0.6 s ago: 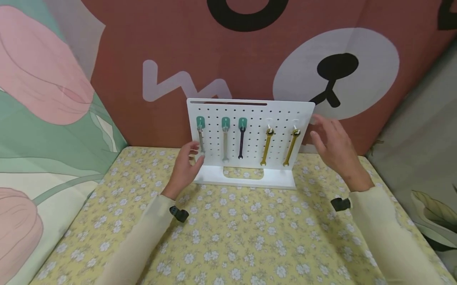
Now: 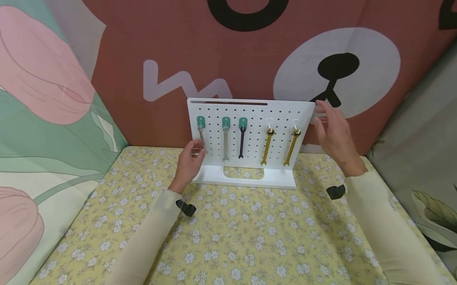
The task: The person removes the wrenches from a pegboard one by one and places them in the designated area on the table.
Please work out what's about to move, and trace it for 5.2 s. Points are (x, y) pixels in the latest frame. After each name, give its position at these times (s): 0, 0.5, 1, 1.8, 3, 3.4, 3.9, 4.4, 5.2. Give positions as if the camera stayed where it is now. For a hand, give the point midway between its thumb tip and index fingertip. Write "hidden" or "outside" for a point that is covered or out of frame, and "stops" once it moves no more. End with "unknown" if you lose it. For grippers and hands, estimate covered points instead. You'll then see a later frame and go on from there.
small silver wrench: (202, 140) (203, 141) (204, 142) (203, 143) (202, 146) (201, 143) (193, 143) (183, 155) (187, 171)
left hand: (206, 146) (207, 148) (207, 149) (205, 149) (205, 152) (203, 149) (196, 151) (184, 161) (187, 174)

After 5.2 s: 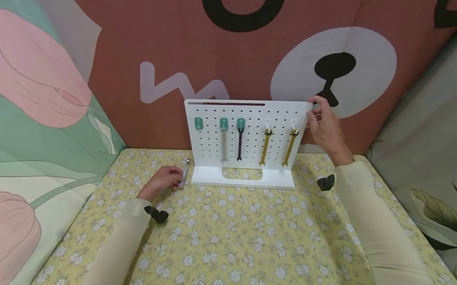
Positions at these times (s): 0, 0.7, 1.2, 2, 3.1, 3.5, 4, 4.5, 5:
larger silver wrench: (224, 146) (224, 146) (224, 146) (224, 146) (224, 145) (225, 147) (225, 151) (224, 153) (224, 156)
left hand: (186, 175) (186, 177) (187, 177) (211, 162) (228, 153) (228, 157) (228, 160) stops

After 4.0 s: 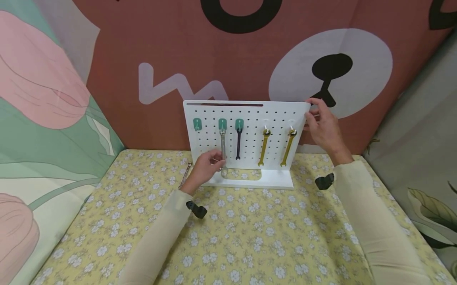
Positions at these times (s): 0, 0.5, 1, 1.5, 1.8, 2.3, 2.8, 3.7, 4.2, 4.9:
larger silver wrench: (224, 151) (222, 153) (222, 156) (222, 157) (221, 157) (220, 156) (219, 155) (201, 164) (188, 168) (180, 174)
left hand: (227, 161) (225, 161) (225, 162) (225, 163) (224, 162) (223, 162) (222, 161) (203, 171) (188, 174) (180, 173)

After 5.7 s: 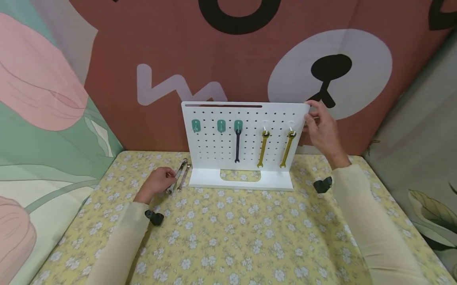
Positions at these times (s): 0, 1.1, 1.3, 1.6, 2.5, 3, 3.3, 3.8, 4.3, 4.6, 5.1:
left hand: (178, 178) (189, 173) (204, 168) (223, 162) (243, 157) (242, 161) stops

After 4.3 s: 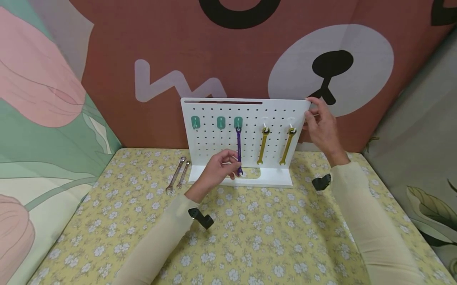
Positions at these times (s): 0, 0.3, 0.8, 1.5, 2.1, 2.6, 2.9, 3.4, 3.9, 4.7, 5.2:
purple wrench: (239, 151) (239, 151) (239, 151) (239, 148) (235, 147) (219, 156) (207, 162) (182, 164) (166, 169) (165, 174) (166, 173)
left hand: (242, 161) (243, 161) (242, 160) (241, 157) (237, 158) (220, 167) (207, 173) (182, 174) (167, 175) (165, 177) (165, 178)

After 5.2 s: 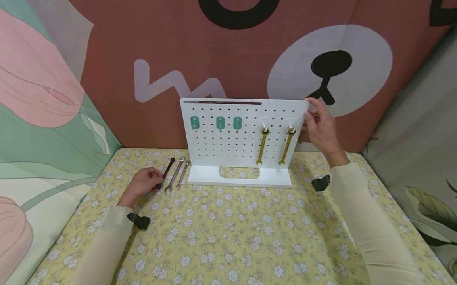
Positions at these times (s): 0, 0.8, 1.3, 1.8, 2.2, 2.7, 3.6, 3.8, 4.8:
left hand: (165, 179) (167, 172) (201, 166) (240, 165) (259, 160) (267, 158) (270, 167) (269, 166) (269, 160)

